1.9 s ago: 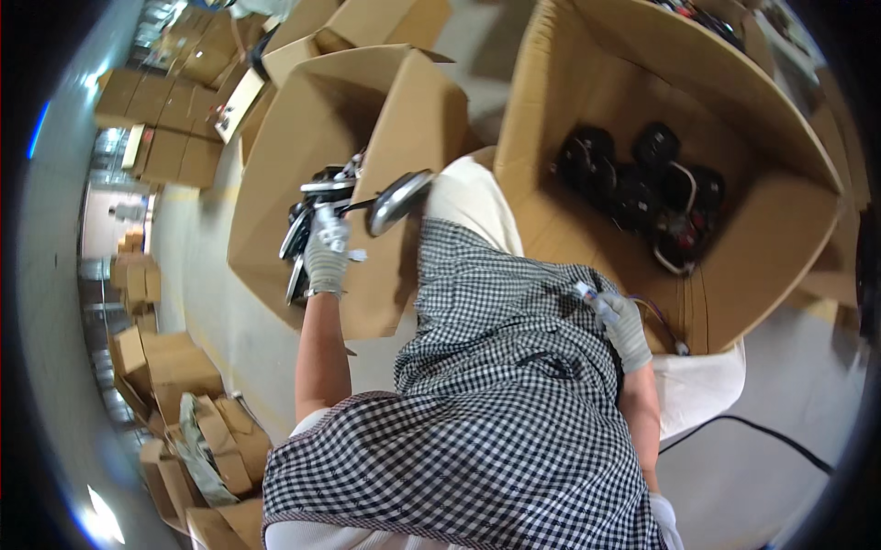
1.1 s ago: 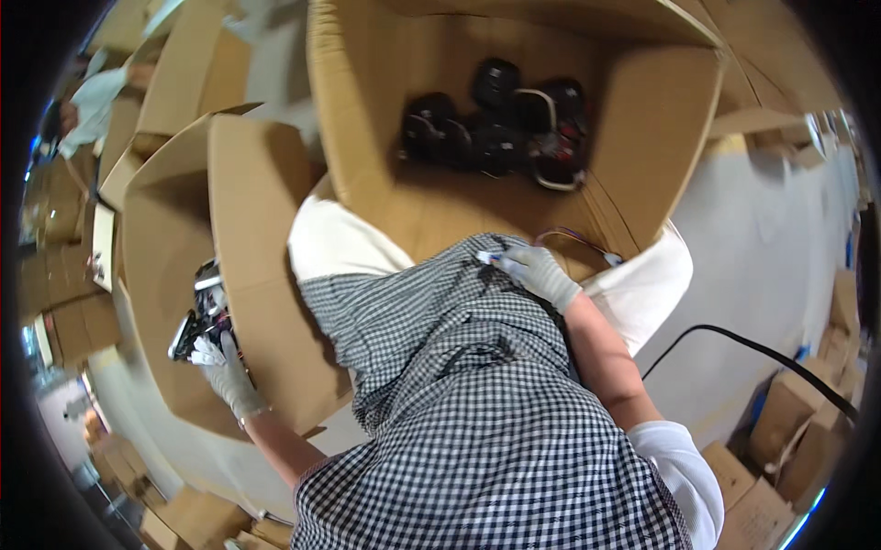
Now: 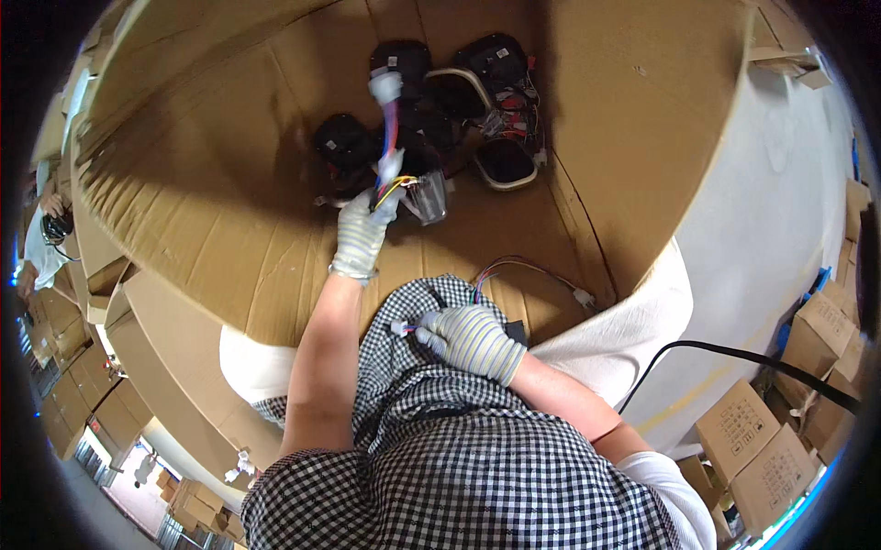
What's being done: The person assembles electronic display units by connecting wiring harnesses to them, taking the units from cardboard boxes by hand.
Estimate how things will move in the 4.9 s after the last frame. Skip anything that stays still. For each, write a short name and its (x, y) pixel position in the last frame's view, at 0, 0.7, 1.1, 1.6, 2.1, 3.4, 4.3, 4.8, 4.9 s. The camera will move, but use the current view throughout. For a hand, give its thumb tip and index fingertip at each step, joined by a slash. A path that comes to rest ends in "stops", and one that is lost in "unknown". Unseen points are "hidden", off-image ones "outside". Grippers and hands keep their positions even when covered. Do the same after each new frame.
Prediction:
test cable with white connector: (482, 278) (480, 322) (477, 324) (480, 323) (481, 302) (491, 321) (502, 311) (505, 317) (490, 319)
pair of wired display units: (410, 192) (402, 253) (403, 255) (402, 254) (404, 246) (403, 256) (407, 252) (358, 312) (274, 349)
left hand: (401, 200)/(399, 196) (423, 337)/(414, 316) (410, 319)/(407, 305) (415, 320)/(419, 315) (453, 338)/(440, 327) (448, 330)/(448, 301) (449, 331)/(446, 307) (223, 321)/(242, 273) (119, 412)/(106, 373)
right hand: (420, 334)/(433, 333) (446, 357)/(441, 358) (429, 349)/(431, 367) (428, 348)/(433, 366) (448, 344)/(442, 355) (467, 356)/(477, 361) (472, 344)/(474, 359) (523, 326)/(511, 339) (520, 328)/(509, 341)

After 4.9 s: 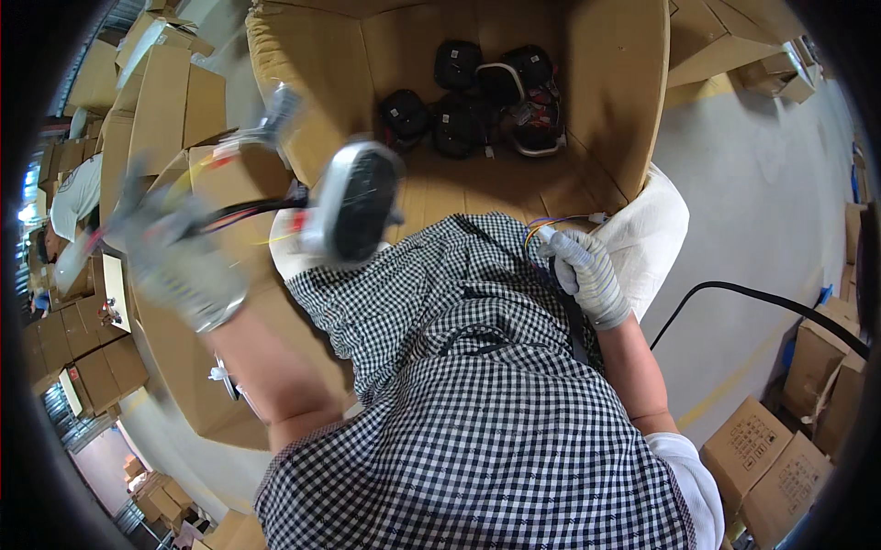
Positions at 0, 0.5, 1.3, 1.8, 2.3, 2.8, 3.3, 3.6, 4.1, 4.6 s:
test cable with white connector: (537, 227) (538, 220) (536, 196) (545, 185) (531, 222) (527, 216) (516, 226) (528, 231) (546, 220) (535, 222)
pair of wired display units: (344, 199) (197, 332) hidden hidden hidden hidden hidden hidden hidden hidden
pair of wired display units: (414, 115) (414, 115) (437, 137) (448, 160) (463, 193) (493, 200) (463, 189) (479, 194) (469, 200) (467, 202)
left hand: (147, 202)/(160, 161) (107, 353)/(105, 357) (488, 173)/(483, 164) (451, 172)/(444, 168) (489, 252)/(484, 249) (494, 245)/(496, 223) (422, 235)/(446, 215) (441, 243)/(453, 229) (455, 289)/(461, 281) (468, 299)/(469, 299)
right hand: (563, 232)/(552, 255) (528, 235)/(522, 256) (496, 218)/(512, 246) (509, 198)/(507, 216) (480, 309)/(471, 295) (512, 247)/(516, 250) (479, 263)/(473, 261) (495, 261)/(484, 254) (493, 282)/(496, 277) (489, 298)/(496, 301)

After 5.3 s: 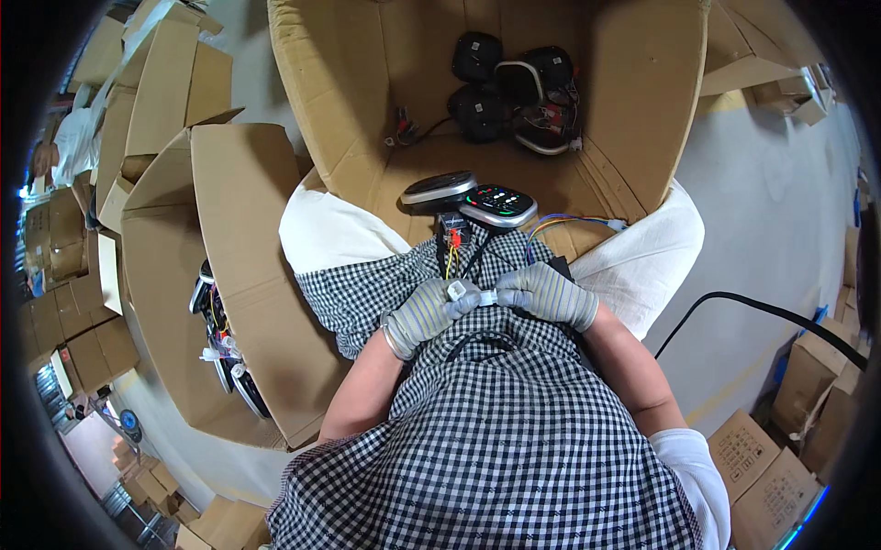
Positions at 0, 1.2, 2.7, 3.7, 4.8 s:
test cable with white connector: (537, 227) (537, 224) (537, 215) (535, 173) (535, 182)
pair of wired display units: (471, 199) (470, 201) (160, 326) hidden hidden
black display unit with silver rim: (479, 111) (479, 111) (479, 111) (479, 111) (428, 196)
left hand: (479, 300)/(478, 299) (490, 308)/(469, 308) (110, 391)/(102, 380) (410, 181)/(404, 186) (346, 168)/(351, 166)
right hand: (501, 297)/(503, 298) (491, 292)/(494, 288) (551, 199)/(542, 216) (507, 188)/(511, 208) (546, 185)/(540, 183)

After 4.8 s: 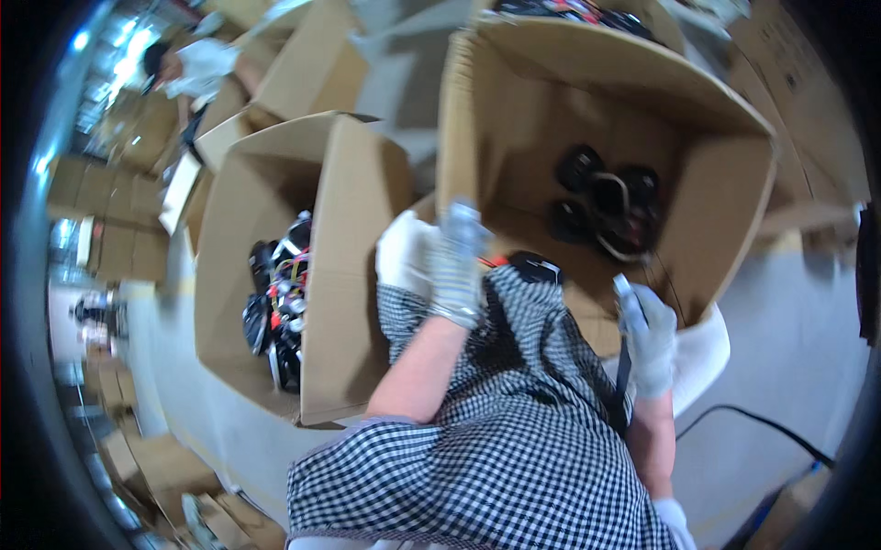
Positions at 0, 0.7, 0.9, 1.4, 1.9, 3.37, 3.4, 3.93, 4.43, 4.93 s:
test cable with white connector: (624, 290) (578, 339) (568, 336) (565, 369) (586, 350) (647, 278) (645, 278) (658, 278) (616, 327) (614, 342)
black display unit with silver rim: (531, 271) (523, 282) (523, 283) (548, 297) (530, 218) hidden hidden hidden hidden hidden
bunch of three wired display units: (603, 197) (603, 197) (603, 197) (603, 197) (603, 197) (582, 232) (584, 233) (606, 240) (536, 278) (541, 279)
left hand: (482, 221)/(482, 221) (559, 341)/(568, 328) (556, 338)/(568, 331) (535, 318)/(545, 285) (503, 288)/(527, 240) (606, 251)/(597, 240) (608, 252)/(598, 241) (594, 225)/(585, 218) (514, 364)/(514, 341) (521, 345)/(516, 337)
right hand: (632, 295)/(627, 292) (566, 341)/(581, 351) (562, 337)/(577, 355) (511, 415)/(509, 408) (504, 423)/(498, 415) (611, 303)/(610, 303) (612, 303)/(610, 303) (611, 290)/(613, 302) (589, 347)/(582, 358) (578, 350)/(567, 365)

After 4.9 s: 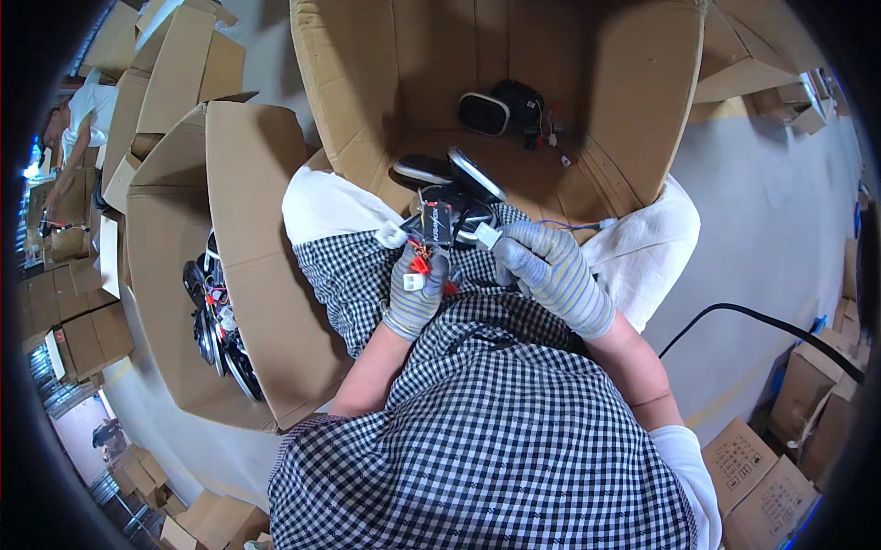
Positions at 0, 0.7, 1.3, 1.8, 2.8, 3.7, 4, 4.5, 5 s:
test cable with white connector: (544, 224) (508, 212) (529, 239) (526, 225) (519, 196) (542, 197) (538, 204) stops
bunch of three wired display units: (449, 186) (446, 186) (417, 202) (395, 200) (440, 164) (463, 165) stops
left hand: (447, 261)/(441, 255) (467, 253)/(458, 218) (471, 285)/(449, 242) (472, 281)/(413, 217) (446, 250)/(445, 231) (445, 253)/(452, 254) (448, 260)/(452, 266) (452, 261)/(455, 271) (464, 258)/(468, 267)
right hand: (502, 245)/(498, 266) (499, 229)/(507, 213) (474, 294)/(469, 276) (463, 281)/(448, 252) (468, 230)/(465, 206) (487, 263)/(486, 261) (470, 278)/(476, 280) (471, 278)/(479, 283) (490, 262)/(492, 262)

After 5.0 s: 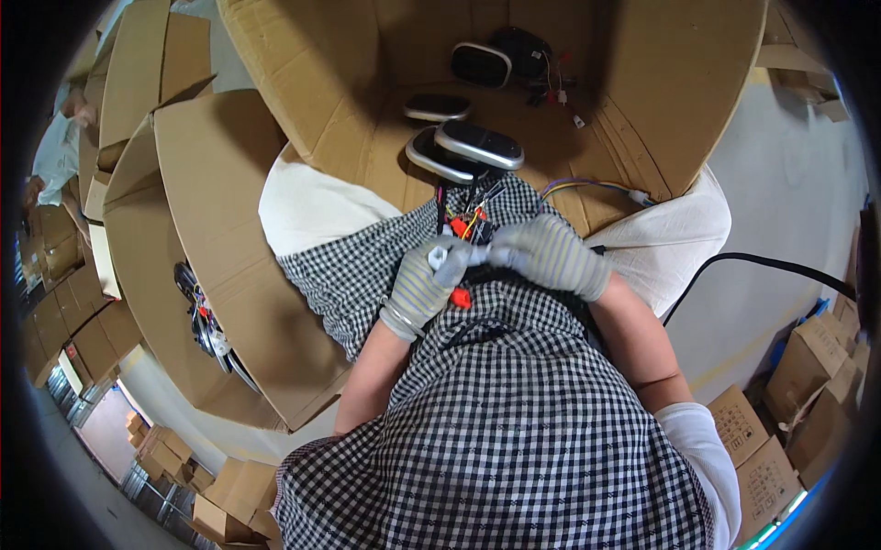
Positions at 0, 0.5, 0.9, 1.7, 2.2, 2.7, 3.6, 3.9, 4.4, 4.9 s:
test cable with white connector: (551, 187) (548, 162) (537, 165) (541, 168) (559, 165) (549, 176) (560, 169) hidden hidden hidden
left hand: (466, 252)/(470, 257) (485, 275)/(481, 265) (496, 292)/(499, 274) (483, 304)/(495, 285) (501, 305)/(501, 271) (478, 255)/(476, 239) (520, 283)/(522, 266) (522, 255)/(519, 243) (499, 198)/(495, 181) (509, 220)/(502, 204)
right hand: (495, 257)/(497, 252) (500, 258)/(497, 253) (492, 267)/(491, 265) (494, 266)/(488, 266) (461, 181)/(472, 189) (458, 203)/(457, 210) (459, 182)/(459, 183) (478, 181)/(473, 166) (501, 187)/(490, 184) (514, 193)/(495, 170)

